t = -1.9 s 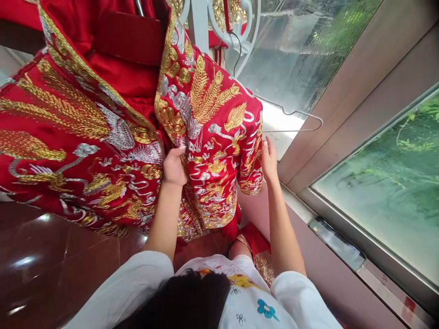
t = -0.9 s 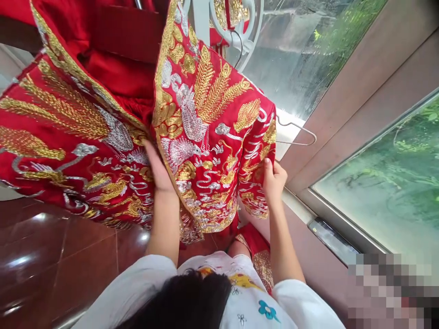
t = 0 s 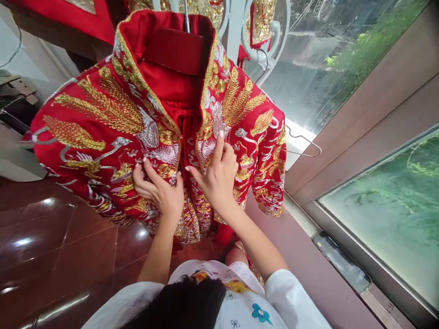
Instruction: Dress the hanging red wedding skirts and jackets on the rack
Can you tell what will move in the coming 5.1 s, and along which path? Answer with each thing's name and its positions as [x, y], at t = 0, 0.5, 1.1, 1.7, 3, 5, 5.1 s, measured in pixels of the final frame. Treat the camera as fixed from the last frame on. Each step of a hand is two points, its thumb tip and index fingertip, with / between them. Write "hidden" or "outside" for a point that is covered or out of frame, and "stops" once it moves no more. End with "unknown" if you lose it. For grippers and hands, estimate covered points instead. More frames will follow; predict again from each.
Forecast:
red embroidered wedding jacket: [180, 142] [178, 145] [186, 145] [192, 141] [199, 142] [203, 146] [205, 146]
left hand: [182, 172]/[145, 158] [171, 195]/[170, 201] [204, 174]/[160, 144] [185, 177]/[166, 173] [209, 193]/[207, 184] [214, 240]/[217, 238] [217, 244]/[219, 235]
right hand: [196, 161]/[220, 132] [205, 187]/[205, 148] [208, 169]/[215, 147] [231, 172]/[232, 163] [208, 180]/[210, 188] [230, 232]/[231, 229] [230, 238]/[231, 226]

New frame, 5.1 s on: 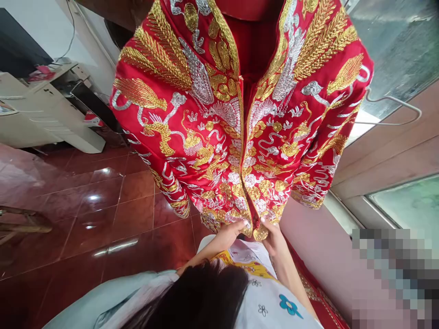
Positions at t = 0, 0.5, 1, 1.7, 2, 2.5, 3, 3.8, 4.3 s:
right hand: [260, 218]/[260, 208] [256, 220]/[268, 202] [254, 218]/[267, 201] [258, 212]/[263, 200] [258, 214]/[265, 203] stops

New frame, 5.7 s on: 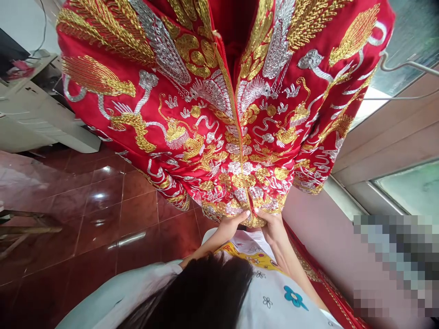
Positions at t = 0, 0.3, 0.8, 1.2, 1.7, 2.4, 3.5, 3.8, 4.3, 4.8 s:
left hand: [248, 211]/[246, 201] [248, 209]/[244, 197] [247, 211]/[245, 200] [244, 211]/[241, 201] [248, 219]/[249, 222] [241, 210]/[239, 207] [233, 196]/[230, 192] [232, 196]/[230, 192] [232, 194]/[230, 191] [236, 208]/[234, 199]
right hand: [254, 208]/[259, 195] [255, 209]/[255, 197] [253, 210]/[251, 201] [252, 216]/[254, 228] [245, 211]/[251, 221] [237, 207]/[238, 214] [233, 171]/[233, 178] [233, 155]/[232, 162] [231, 42]/[215, 76] outside/[317, 7]

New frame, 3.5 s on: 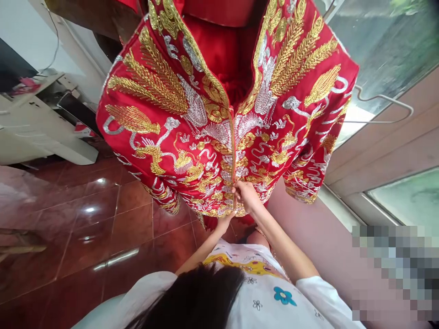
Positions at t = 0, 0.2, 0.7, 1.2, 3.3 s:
red embroidered wedding jacket: [232, 123] [231, 122] [230, 128] [234, 132] [218, 141]
left hand: [233, 208]/[230, 204] [233, 208]/[230, 204] [232, 206]/[230, 203] [238, 221]/[235, 212] outside/[112, 68]
right hand: [234, 184]/[234, 191] [234, 169]/[233, 176] [235, 80]/[221, 106] [323, 38]/[303, 63] [321, 55]/[331, 82]

